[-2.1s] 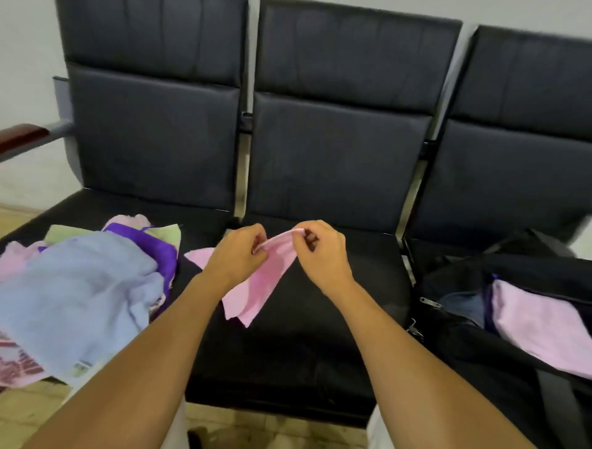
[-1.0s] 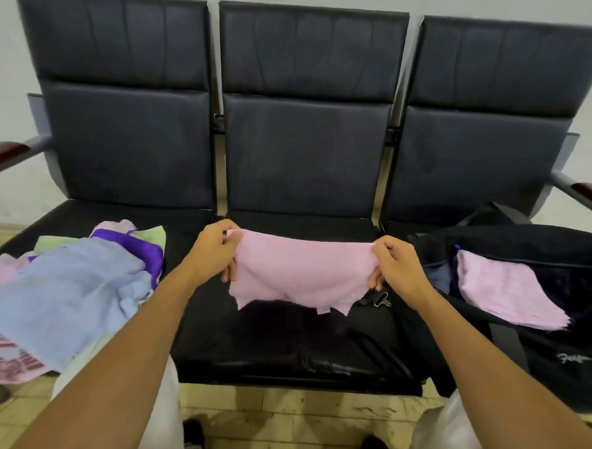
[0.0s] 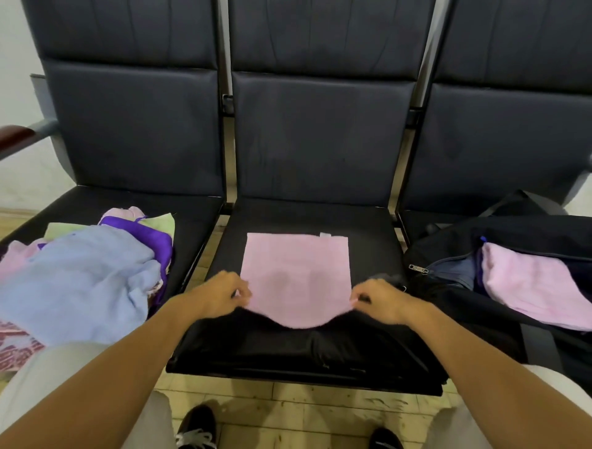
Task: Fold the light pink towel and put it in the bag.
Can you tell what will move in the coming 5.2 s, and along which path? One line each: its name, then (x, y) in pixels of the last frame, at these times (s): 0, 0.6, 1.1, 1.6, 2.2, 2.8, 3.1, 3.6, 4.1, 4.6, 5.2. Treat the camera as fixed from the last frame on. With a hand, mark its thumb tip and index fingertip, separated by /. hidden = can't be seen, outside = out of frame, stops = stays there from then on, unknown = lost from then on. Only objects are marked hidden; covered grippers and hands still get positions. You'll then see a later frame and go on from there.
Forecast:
light pink towel: (297, 279) (298, 303) (299, 302) (298, 314) (297, 312) (298, 315) (298, 317) (298, 316) (299, 314) (299, 300) (299, 288)
left hand: (246, 300)/(250, 302) (243, 340)/(239, 345) (250, 332)/(251, 337) (244, 341)/(246, 346) (252, 276)/(254, 256) (259, 269)/(258, 256) (258, 274)/(252, 265) (260, 275)/(251, 276) (249, 262)/(258, 254) (249, 241)/(252, 242) (241, 264)/(246, 262)
right hand: (355, 304)/(353, 309) (359, 339)/(377, 351) (358, 333)/(370, 345) (357, 335)/(364, 351) (344, 277)/(338, 267) (339, 275)/(336, 271) (340, 279)/(340, 271) (344, 272)/(339, 272) (349, 275)/(342, 263) (356, 253)/(352, 253) (358, 265)/(353, 262)

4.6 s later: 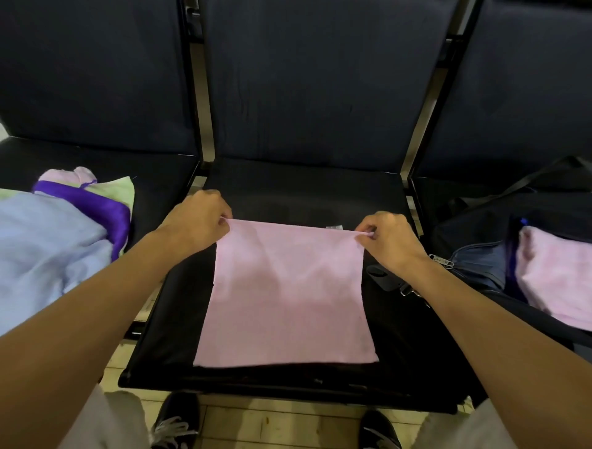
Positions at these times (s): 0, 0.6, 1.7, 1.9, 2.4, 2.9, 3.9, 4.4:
light pink towel: (288, 294) (288, 281) (285, 289) (285, 288) (286, 288) (286, 288) (283, 288) (286, 293)
left hand: (224, 220)/(228, 220) (213, 251)/(220, 247) (218, 318)/(218, 313) (217, 315)/(216, 311) (217, 310)/(217, 309) (222, 321)/(225, 315) (216, 321)/(220, 315) (212, 274)/(206, 285)
right hand: (360, 236)/(356, 235) (362, 252)/(357, 248) (357, 314)/(353, 310) (361, 305)/(366, 312) (359, 290)/(352, 293) (359, 311)/(353, 303) (339, 315)/(352, 305) (313, 327)/(325, 309)

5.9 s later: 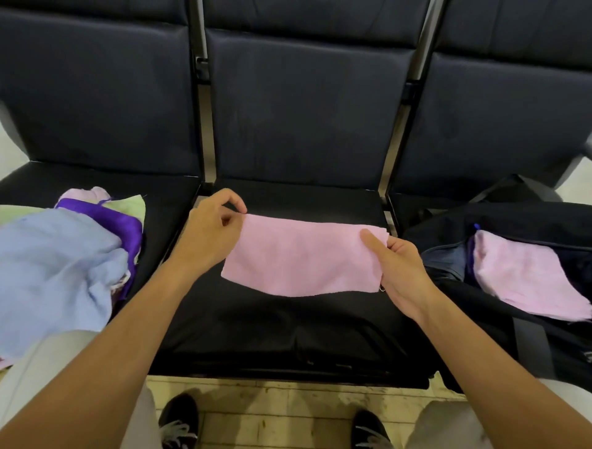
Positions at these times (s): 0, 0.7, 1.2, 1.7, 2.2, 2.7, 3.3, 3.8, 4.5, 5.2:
light pink towel: (303, 256) (315, 272) (308, 288) (308, 292) (300, 298) (304, 298) (309, 295) (302, 306) (305, 264) (294, 263)
left hand: (238, 214)/(244, 210) (295, 255)/(302, 251) (304, 259)/(311, 252) (314, 260)/(322, 255) (316, 259)/(322, 248) (321, 260)/(324, 252) (316, 257)/(317, 247) (308, 266)/(320, 258) (280, 244)/(280, 238) (273, 242)/(266, 240)
right hand: (365, 233)/(355, 237) (331, 238)/(325, 261) (321, 248)/(309, 264) (317, 247)/(299, 270) (327, 240)/(289, 260) (317, 255)/(301, 265) (321, 251)/(320, 282) (297, 281)/(299, 287) (331, 252)/(338, 241) (334, 258)/(340, 258)

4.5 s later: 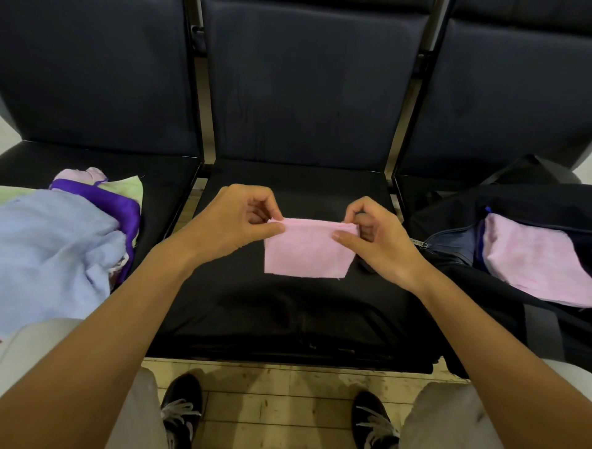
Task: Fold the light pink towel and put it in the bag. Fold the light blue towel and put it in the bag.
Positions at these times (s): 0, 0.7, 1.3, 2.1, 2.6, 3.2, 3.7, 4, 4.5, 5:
light pink towel: (308, 248) (296, 247) (298, 237) (351, 236) (492, 232) (532, 255) (518, 256) (536, 260) stops
left hand: (282, 227)/(281, 221) (274, 225)/(266, 223) (286, 205)/(286, 206) (331, 248)/(331, 206) (484, 248)/(484, 199) (524, 261)/(526, 221) (527, 271)/(496, 230) (488, 242)/(471, 226) (337, 212)/(327, 209) (148, 252)/(133, 247)
right hand: (335, 235)/(343, 224) (338, 242)/(344, 242) (342, 215)/(334, 214) (380, 228)/(370, 208) (558, 236)/(534, 218) outside/(572, 241) (546, 276)/(538, 247) (490, 244)/(482, 223) (347, 206)/(339, 198) (152, 240)/(141, 234)

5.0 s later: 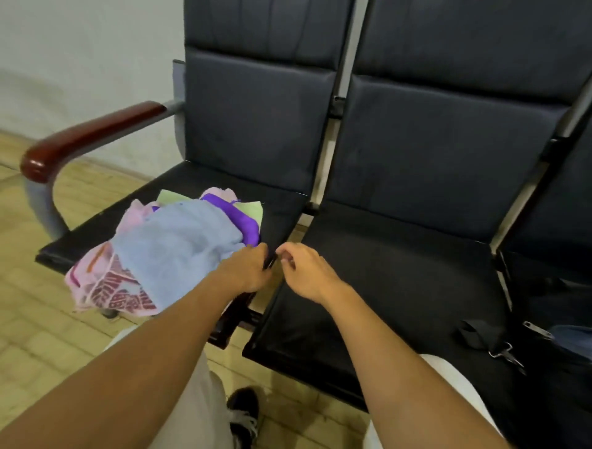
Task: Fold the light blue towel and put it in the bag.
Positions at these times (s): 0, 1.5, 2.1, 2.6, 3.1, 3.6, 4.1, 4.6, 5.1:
light blue towel: (178, 248) (198, 245) (261, 253) (298, 272) (294, 272) (290, 271) (289, 264) (344, 283) (365, 220)
left hand: (276, 268)/(262, 261) (286, 242)/(281, 239) (359, 267)/(355, 270) (432, 303)/(434, 292) (399, 293)/(398, 293) (404, 288)/(407, 290) (362, 283)/(358, 292) (345, 278)/(338, 276) (389, 122)/(388, 142)
right hand: (284, 259)/(275, 252) (278, 246)/(275, 245) (420, 259)/(415, 261) (418, 307)/(418, 266) (422, 253)/(419, 250) (399, 297)/(400, 291) (437, 291)/(433, 293) (433, 298)/(493, 307) outside

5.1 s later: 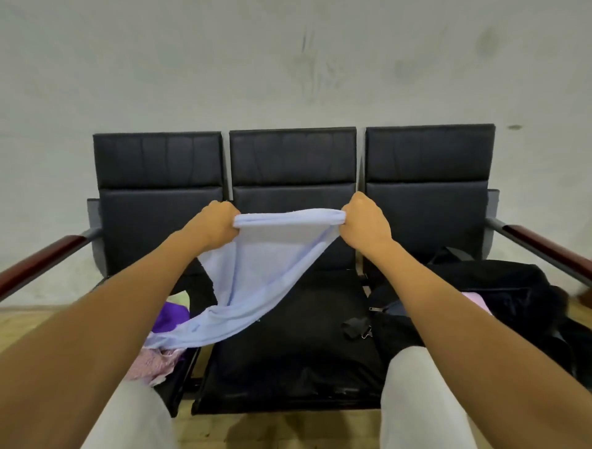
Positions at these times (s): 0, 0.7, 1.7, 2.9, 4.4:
light blue towel: (259, 276) (285, 289) (296, 325) (287, 239) (293, 337)
left hand: (234, 227)/(234, 236) (247, 182)/(224, 185) (239, 245)/(233, 241) (237, 230)/(236, 236) (254, 337)/(253, 337)
right hand: (349, 217)/(351, 225) (348, 186)/(362, 189) (346, 257)/(354, 240) (341, 230)/(342, 229) (338, 346)/(359, 348)

